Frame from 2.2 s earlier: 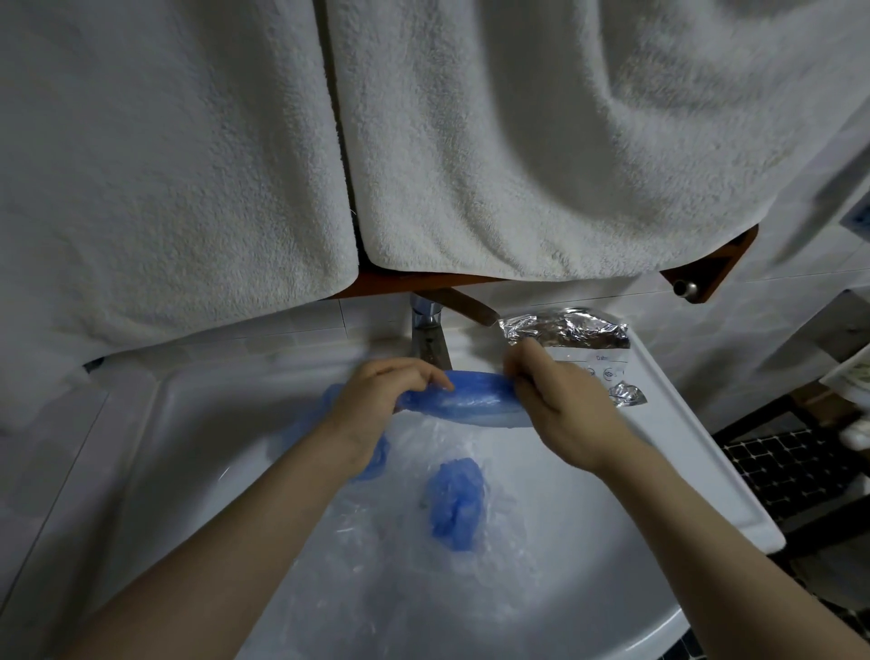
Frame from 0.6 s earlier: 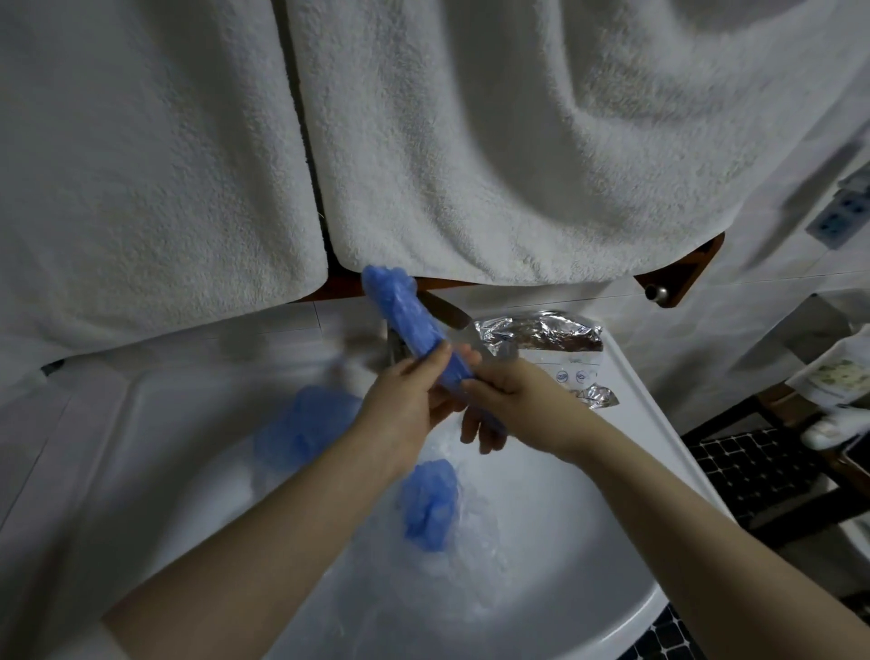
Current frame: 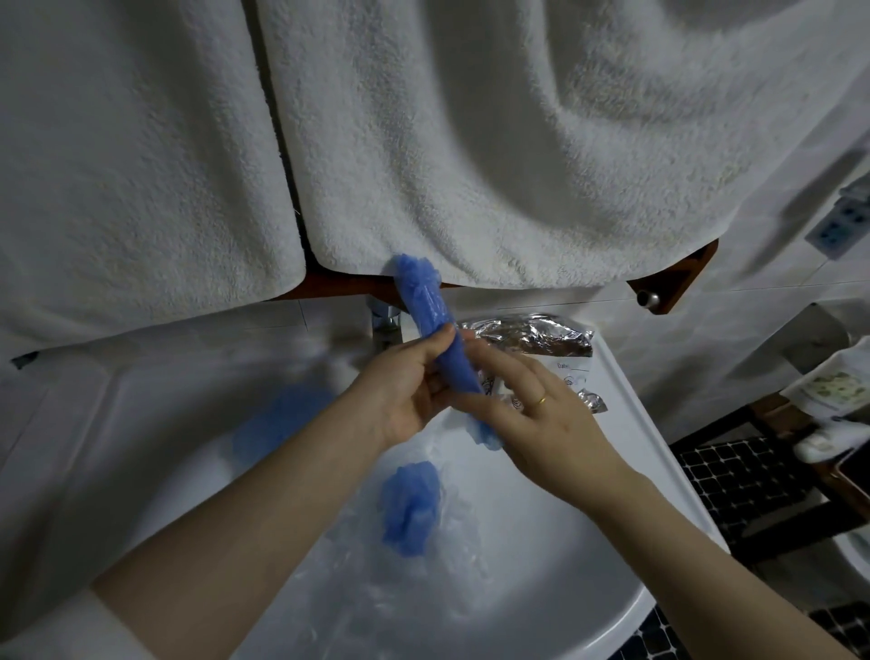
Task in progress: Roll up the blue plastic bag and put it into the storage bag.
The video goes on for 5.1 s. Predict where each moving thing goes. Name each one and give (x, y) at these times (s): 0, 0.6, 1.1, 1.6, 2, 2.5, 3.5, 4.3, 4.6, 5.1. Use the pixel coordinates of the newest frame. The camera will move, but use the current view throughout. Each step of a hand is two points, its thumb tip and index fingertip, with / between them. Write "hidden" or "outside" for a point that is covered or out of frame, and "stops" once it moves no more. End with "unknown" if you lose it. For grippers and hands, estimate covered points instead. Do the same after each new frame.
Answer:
blue plastic bag: (446, 347) (462, 351) (485, 369) (465, 357) (479, 358) (477, 369) (476, 374) (497, 379) (516, 377) (554, 326)
left hand: (456, 327)/(477, 336) (472, 351)/(488, 356) (493, 379)/(514, 375) (469, 354)/(495, 363) (484, 369)/(506, 372) (472, 357)/(507, 374) (481, 371)/(490, 365) (511, 398)/(509, 385) (521, 395)/(515, 373) (521, 327)/(515, 314)
right hand: (491, 401)/(458, 385) (485, 381)/(494, 376) (477, 398)/(495, 319) (482, 395)/(475, 395) (490, 383)/(481, 382) (477, 381)/(497, 363) (486, 402)/(485, 400) (499, 370)/(493, 348) (522, 375)/(507, 366) (560, 323)/(559, 318)

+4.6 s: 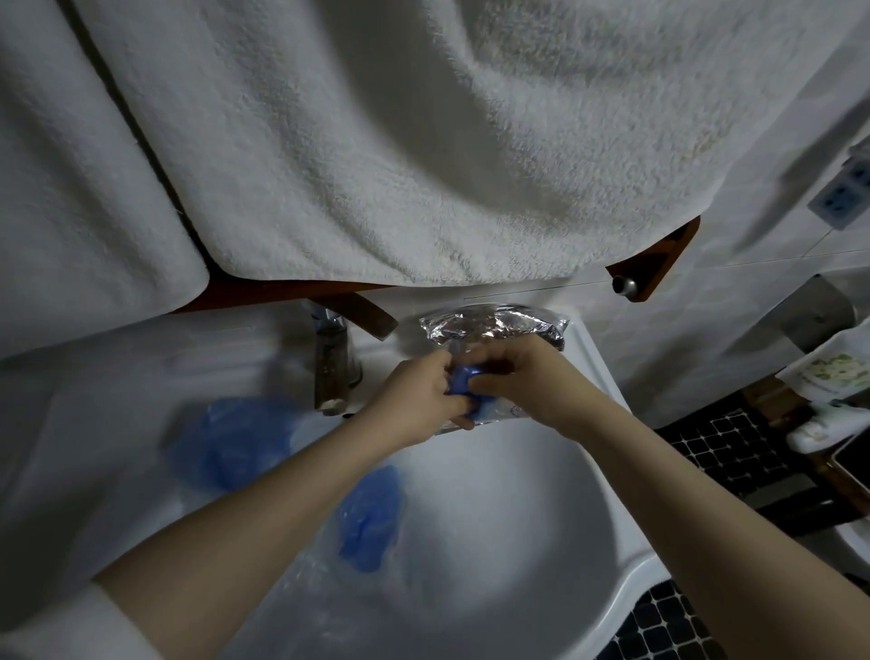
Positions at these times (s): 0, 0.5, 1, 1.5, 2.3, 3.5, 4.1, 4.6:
blue plastic bag: (468, 385) (518, 320) (508, 311) (507, 326) hidden hidden hidden hidden
blue plastic bag: (370, 517) (370, 517) (370, 517) (370, 517) (370, 517) (390, 455) (355, 425) (314, 452)
silver foil storage bag: (499, 335) (515, 354) (534, 348) (542, 357) (491, 341) (427, 356) stops
left hand: (475, 404)/(468, 379) (482, 322)/(477, 307) (491, 320)/(486, 328) (508, 331)/(508, 334) (446, 400)/(451, 387) (303, 463)/(300, 456) (280, 436)/(273, 431) (266, 416)/(278, 393)
right hand: (472, 383)/(454, 376) (525, 316)/(523, 312) (515, 302)/(522, 308) (523, 348)/(515, 361) (523, 307)/(526, 315) (392, 423)/(381, 423) (366, 429)/(369, 395) (302, 431)/(280, 369)

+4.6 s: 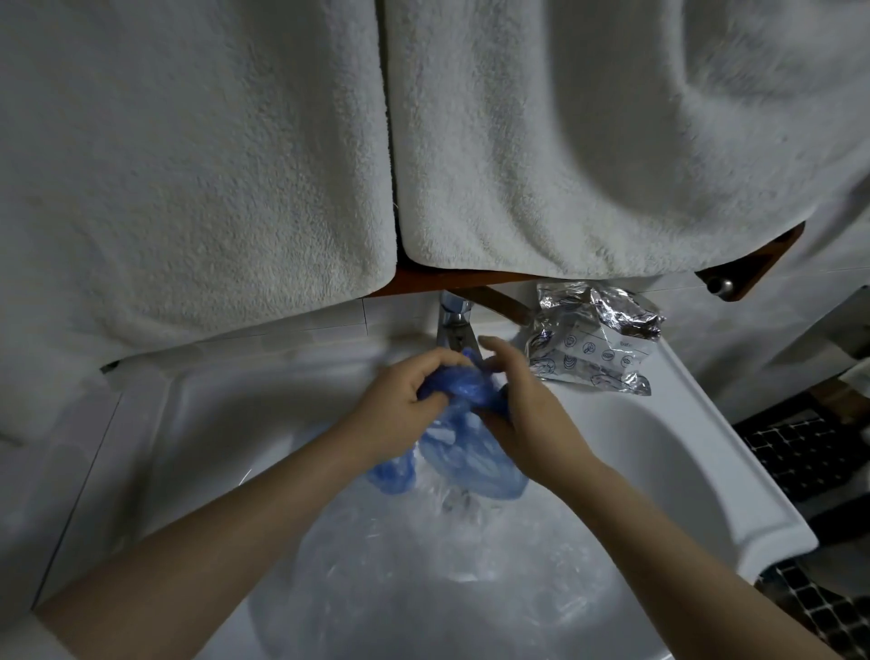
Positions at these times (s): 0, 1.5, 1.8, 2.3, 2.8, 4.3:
blue plastic bag: (468, 429) (451, 422) (447, 412) (446, 365) (455, 371) (486, 360)
left hand: (442, 390)/(476, 363) (425, 420)/(369, 424) (393, 391)/(392, 387) (360, 329)/(368, 329) (385, 320)/(402, 330) (393, 323)/(405, 314)
right hand: (470, 405)/(467, 344) (484, 436)/(468, 391) (507, 442)/(477, 436) (517, 354)/(522, 351) (544, 338)/(522, 330) (568, 352)/(556, 300)

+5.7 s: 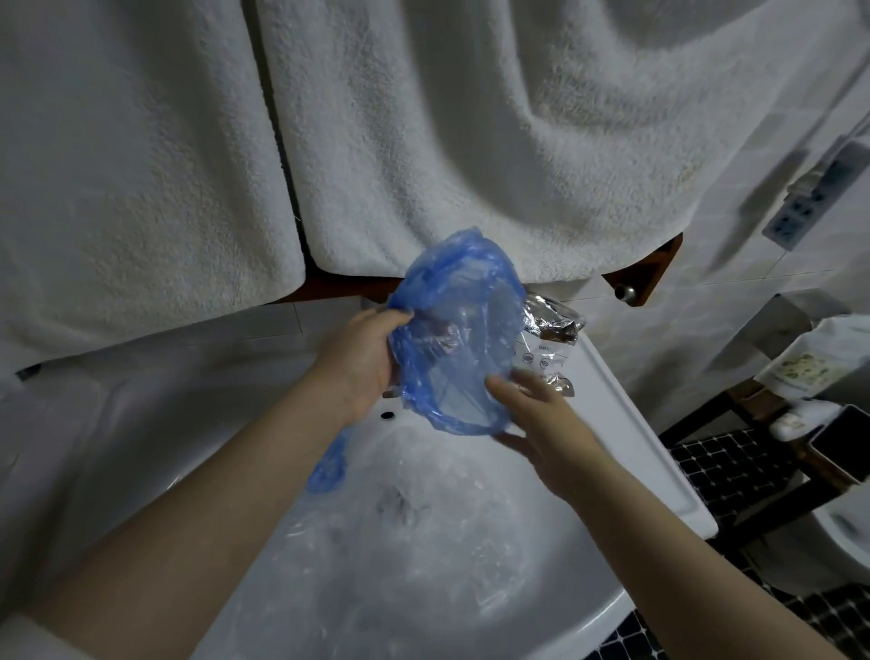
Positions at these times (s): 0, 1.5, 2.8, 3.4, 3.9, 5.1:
blue plastic bag: (458, 333) (492, 301) (479, 397) (483, 374) (489, 374) (481, 387)
left hand: (412, 312)/(432, 306) (453, 341)/(463, 334) (423, 341)/(422, 364) (435, 362)/(444, 336) (439, 351)/(441, 347) (453, 371)/(454, 347)
right hand: (484, 380)/(489, 371) (518, 350)/(507, 344) (516, 332)/(526, 375) (506, 359)/(503, 337) (521, 340)/(523, 342) (497, 369)/(505, 353)

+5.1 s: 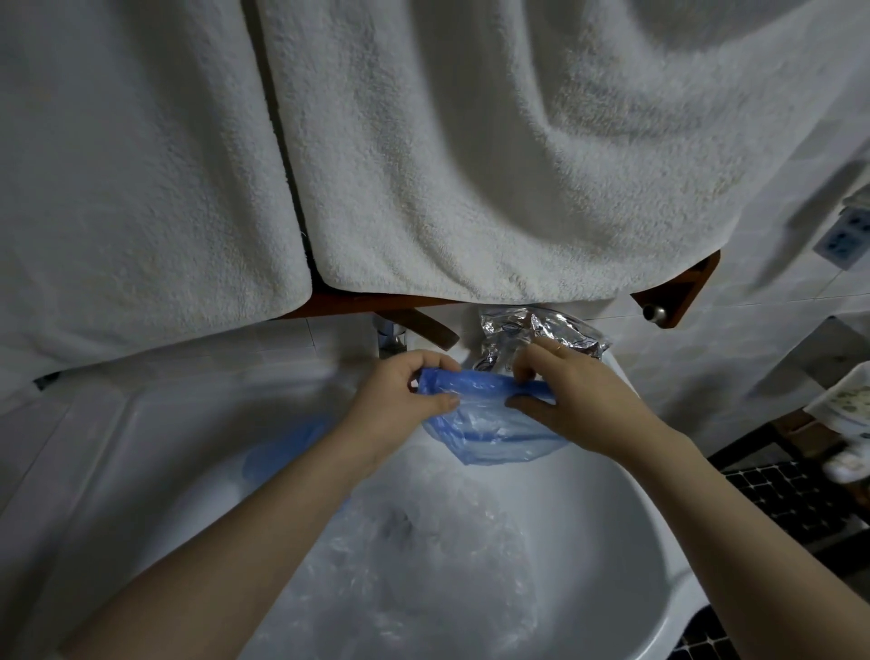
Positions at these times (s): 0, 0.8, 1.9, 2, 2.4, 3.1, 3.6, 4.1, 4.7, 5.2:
blue plastic bag: (489, 414) (474, 404) (473, 412) (475, 413) (484, 410) (468, 403) (468, 404) (459, 411) (459, 404) (457, 384)
left hand: (459, 396)/(461, 370) (443, 371)/(458, 346) (445, 394)/(450, 390) (444, 391)/(450, 383) (440, 386)/(453, 378) (456, 407)/(460, 377) (441, 402)/(442, 396) (443, 411)/(434, 399) (454, 411)/(453, 393) (436, 366)/(426, 347)
right hand: (507, 395)/(517, 377) (486, 364)/(477, 364) (486, 393)/(517, 404) (501, 402)/(534, 412) (524, 357)/(528, 367) (479, 417)/(498, 390) (503, 405)/(517, 403) (468, 379)/(464, 365) (455, 416)/(473, 401) (450, 381)/(444, 401)

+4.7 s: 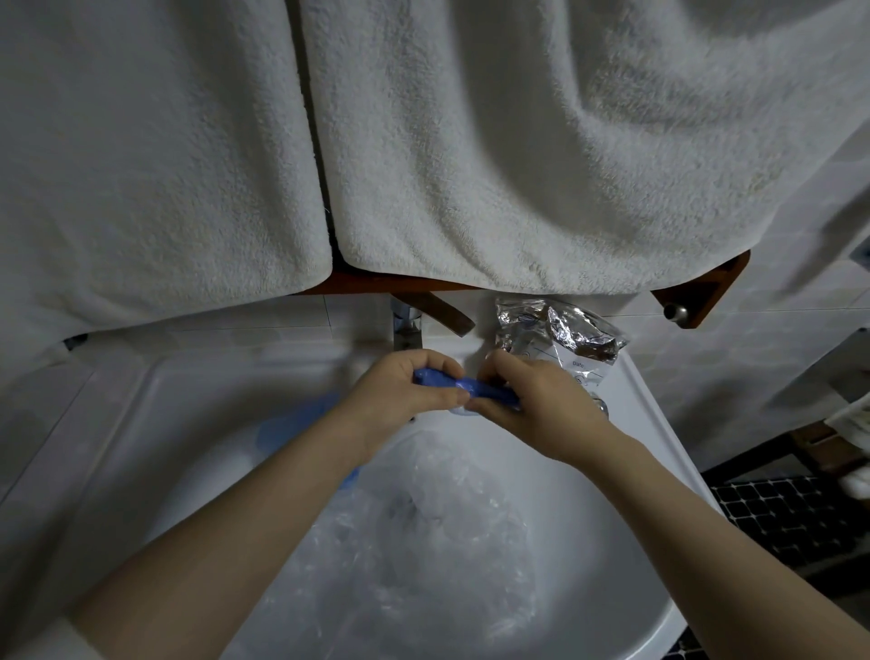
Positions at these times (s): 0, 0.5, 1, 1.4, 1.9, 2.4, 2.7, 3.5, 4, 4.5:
blue plastic bag: (472, 389) (471, 369) (446, 381) (439, 368) (443, 345) (441, 349) (438, 352) (445, 350) (450, 360) (481, 349)
left hand: (466, 396)/(466, 378) (451, 350)/(441, 331) (402, 322)/(425, 315) (446, 342)/(417, 302) (472, 355)/(439, 298) (454, 349)/(444, 319) (439, 348)/(443, 320) (442, 340)/(461, 331) (454, 342)/(468, 347) (481, 359)/(487, 348)
right hand: (467, 401)/(486, 387) (464, 365)/(456, 384) (464, 399)/(458, 404) (484, 416)/(447, 401) (465, 381)/(464, 401) (462, 368)/(456, 359) (452, 380)/(447, 379) (445, 392)/(444, 349) (456, 380)/(454, 370) (479, 348)/(484, 337)

